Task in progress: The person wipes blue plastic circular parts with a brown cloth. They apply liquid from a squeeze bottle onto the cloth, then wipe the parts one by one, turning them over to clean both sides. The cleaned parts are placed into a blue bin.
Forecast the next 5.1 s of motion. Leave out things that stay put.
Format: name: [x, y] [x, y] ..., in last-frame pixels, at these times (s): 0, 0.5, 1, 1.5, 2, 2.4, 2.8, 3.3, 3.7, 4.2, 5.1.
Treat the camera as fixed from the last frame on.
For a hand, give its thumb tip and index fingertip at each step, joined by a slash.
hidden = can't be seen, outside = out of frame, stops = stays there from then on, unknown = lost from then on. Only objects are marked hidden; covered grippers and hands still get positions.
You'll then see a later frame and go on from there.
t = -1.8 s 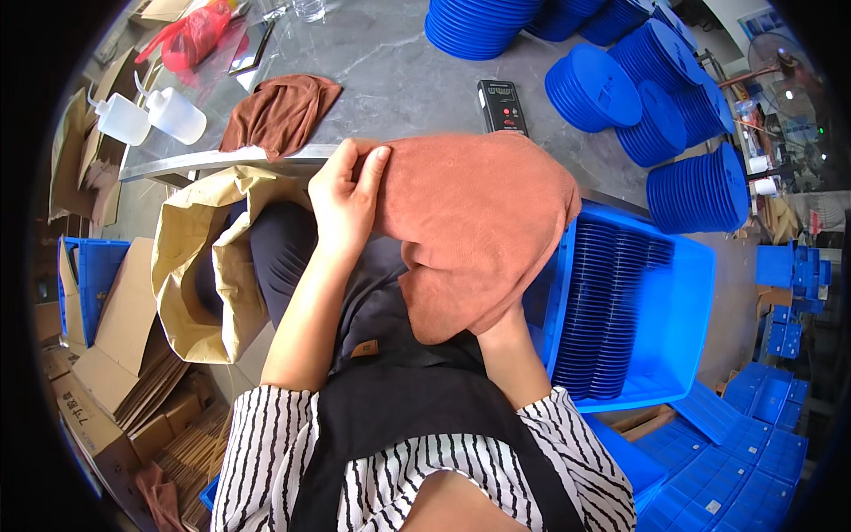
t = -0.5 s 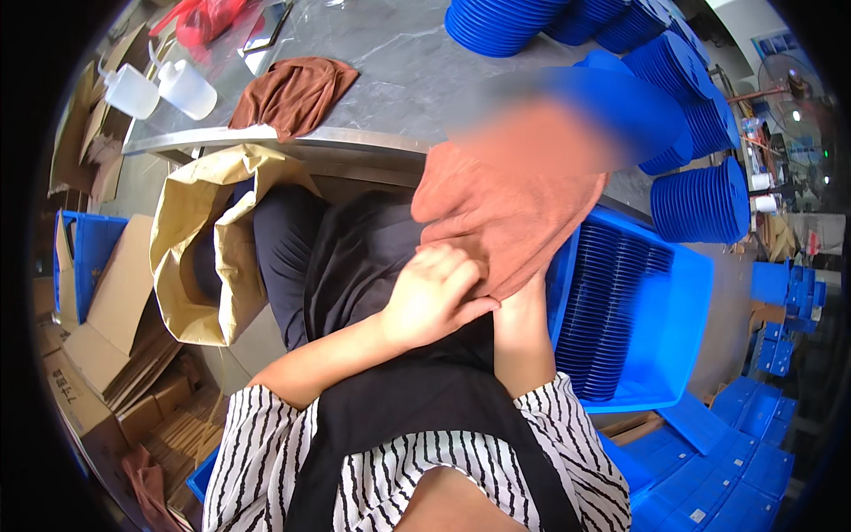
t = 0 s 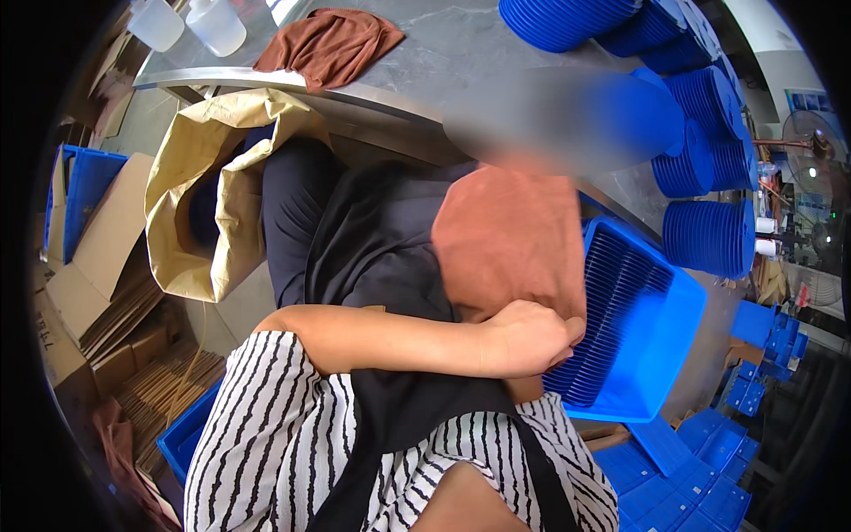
brown wiping cloth: [512, 239] [524, 234] [522, 236] [506, 235] [487, 228] [475, 218] [502, 235] [484, 226] [403, 173] [445, 198] [423, 158]
left hand: [566, 350]/[560, 339] [570, 373]/[566, 359] [532, 119]/[511, 137] [526, 103]/[485, 101] [435, 100]/[422, 87] [404, 133]/[408, 95] [426, 255]/[451, 100] [448, 233]/[450, 140] [353, 148]/[370, 117] [444, 207]/[415, 108] [428, 168]/[415, 129]
right hand: [524, 291]/[540, 252] [518, 286]/[529, 245] [517, 184]/[511, 151] [506, 225]/[513, 180] [497, 244]/[513, 190] [486, 251]/[508, 192] [478, 267]/[506, 204] [471, 279]/[513, 213] [504, 301]/[489, 303] [403, 255]/[424, 153] [449, 234]/[511, 139]

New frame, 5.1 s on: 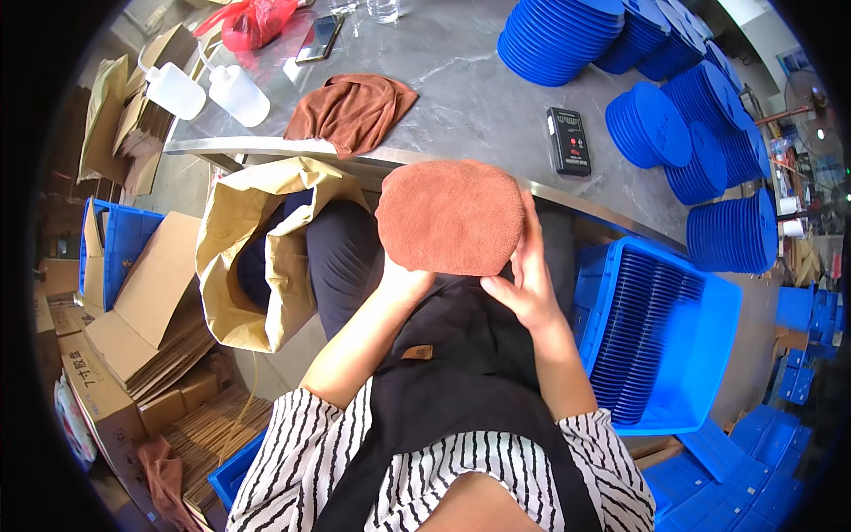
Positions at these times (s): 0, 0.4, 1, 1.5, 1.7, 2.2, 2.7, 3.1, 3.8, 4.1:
brown wiping cloth: [451, 217] [458, 239] [482, 260] [515, 237] [474, 230] [459, 221] [355, 209] [335, 199] [371, 219] [399, 227]
left hand: [457, 225]/[441, 189] [468, 266]/[446, 214] [499, 287]/[479, 205] [472, 292]/[470, 196] [467, 282]/[479, 226] [459, 244]/[472, 215] [299, 191]/[349, 155] [291, 179]/[317, 160] [389, 229]/[375, 197] [413, 249]/[386, 194]
right hand: [482, 282]/[526, 188] [462, 279]/[489, 212] [454, 303]/[458, 232] [494, 258]/[494, 214] [459, 276]/[460, 238] [464, 252]/[470, 242] [468, 269]/[468, 197] [460, 241]/[457, 234] [414, 211]/[415, 202] [416, 207]/[424, 183]

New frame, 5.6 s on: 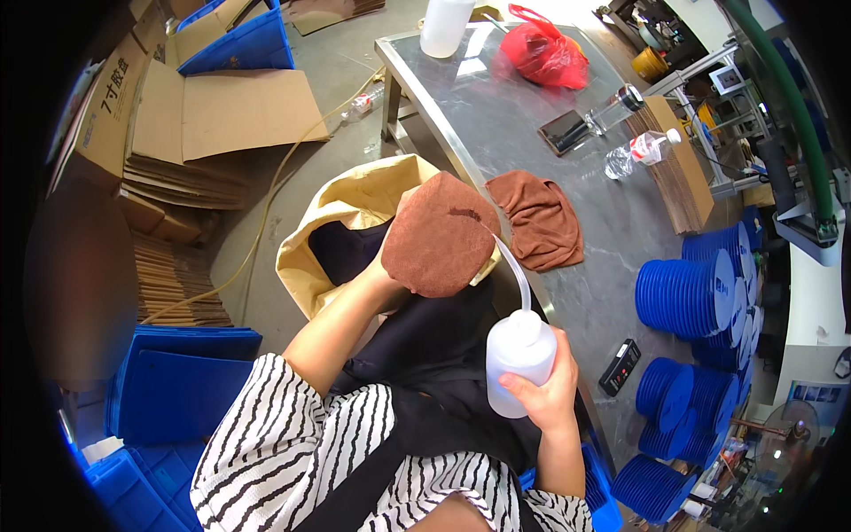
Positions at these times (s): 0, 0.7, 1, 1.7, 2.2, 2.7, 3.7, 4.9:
brown wiping cloth: [440, 235] [466, 242] [466, 237] [457, 229] [435, 216] [508, 315] [639, 251] [613, 475]
white squeeze bottle: [520, 362] [538, 379] [517, 391] [537, 364] [519, 125] stops
left hand: [459, 242]/[463, 205] [468, 225]/[486, 215] [479, 239]/[489, 219] [480, 249]/[489, 221] [462, 227]/[459, 208] [515, 297]/[535, 280] [490, 249]/[518, 209] [577, 363]/[597, 361]
right hand: [497, 376]/[531, 328] [511, 391]/[551, 347] [491, 407]/[532, 359] [516, 376]/[546, 331] [497, 128]/[545, 118] [535, 292]/[506, 275] [607, 238]/[626, 225] [622, 478]/[630, 469]

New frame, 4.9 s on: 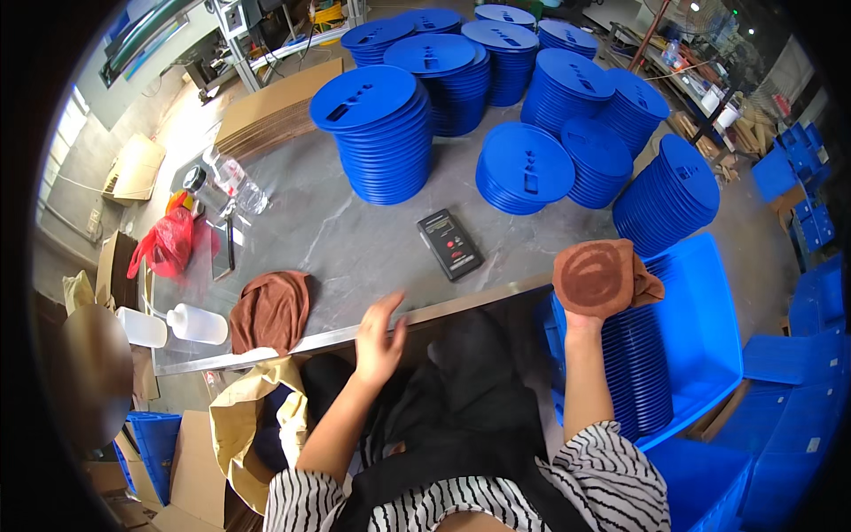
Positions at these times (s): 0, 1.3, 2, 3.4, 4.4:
brown wiping cloth: [601, 277] [573, 292] [591, 207] [462, 355] [485, 326]
stack of blue plastic discs: [525, 166] [518, 211] [515, 212] [425, 382] [436, 373]
left hand: [399, 320]/[401, 297] [496, 200]/[482, 190] [497, 224]/[490, 209] [406, 415]/[379, 380] [417, 412]/[386, 380]
right hand: [614, 262]/[603, 250] [586, 274]/[577, 258] [599, 191]/[584, 180] [450, 383]/[468, 330] [471, 340]/[493, 305]

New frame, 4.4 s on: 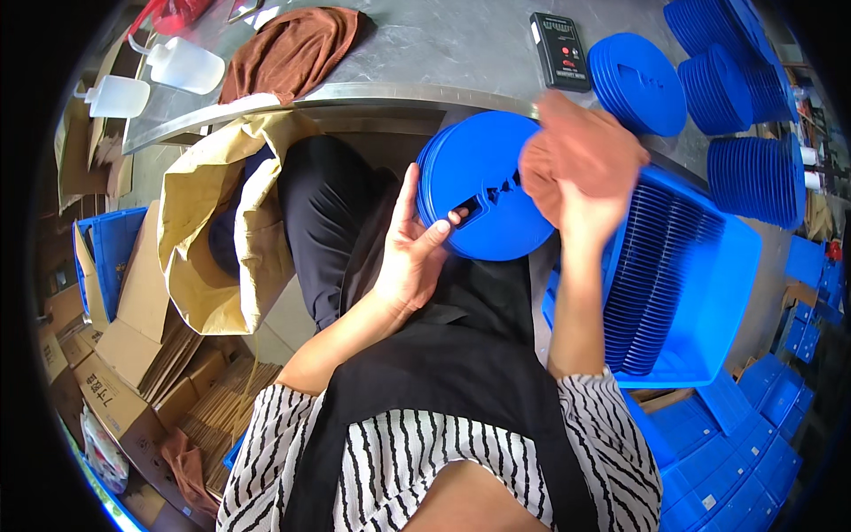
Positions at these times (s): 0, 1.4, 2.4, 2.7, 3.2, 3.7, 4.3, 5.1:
brown wiping cloth: [578, 157] [645, 196] [619, 184] [626, 190] [616, 176] [631, 191] [369, 161] [557, 155]
stack of blue plastic discs: [485, 185] [485, 181] [489, 180] [483, 182] [487, 182] [499, 184] [514, 184] [474, 201]
bunch of blue ribbed plastic discs: hidden hidden hidden hidden hidden hidden [401, 272] [366, 265]
left hand: [450, 223]/[416, 169] [420, 216]/[408, 161] [424, 216]/[415, 162] [423, 215]/[412, 163] [425, 215]/[415, 162] [453, 205]/[435, 149] [456, 208]/[440, 156] [434, 234]/[425, 182]
right hand: [554, 164]/[597, 139] [677, 214]/[653, 182] [632, 189]/[622, 160] [637, 190]/[628, 165] [613, 170]/[633, 150] [566, 177]/[587, 144] [370, 213]/[399, 137] [548, 163]/[589, 148]

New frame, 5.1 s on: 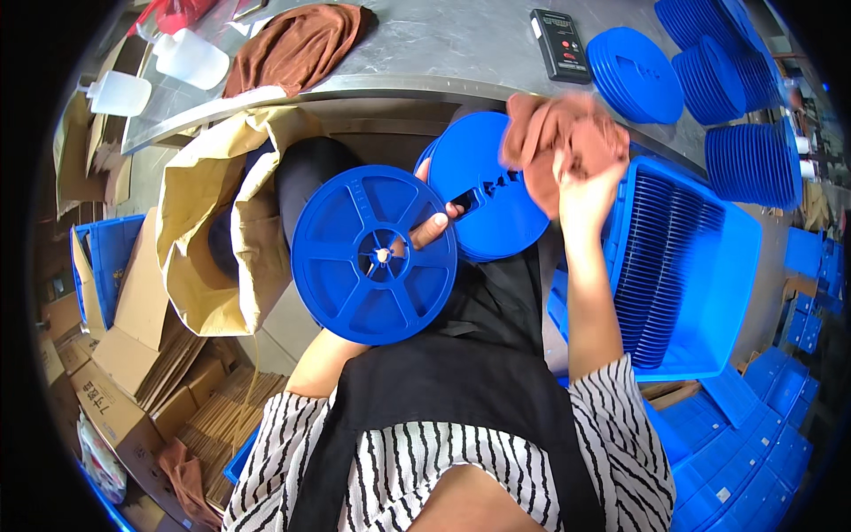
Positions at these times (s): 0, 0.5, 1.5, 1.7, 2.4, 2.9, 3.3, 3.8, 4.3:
brown wiping cloth: [561, 144] [468, 203] [394, 251] [450, 125] [543, 196] [447, 228] [584, 167] [497, 216] [499, 171]
stack of blue plastic discs: [485, 185] [507, 153] hidden hidden hidden hidden hidden hidden hidden
bunch of blue ribbed plastic discs: [375, 253] [355, 250] hidden hidden hidden hidden hidden hidden hidden
right hand: [553, 151]/[592, 137] [494, 219]/[517, 177] [390, 268]/[398, 192] [426, 147]/[490, 92] [592, 204]/[585, 172] [473, 260]/[493, 219] [599, 166]/[601, 150] [475, 247]/[499, 197] [518, 175]/[540, 151]

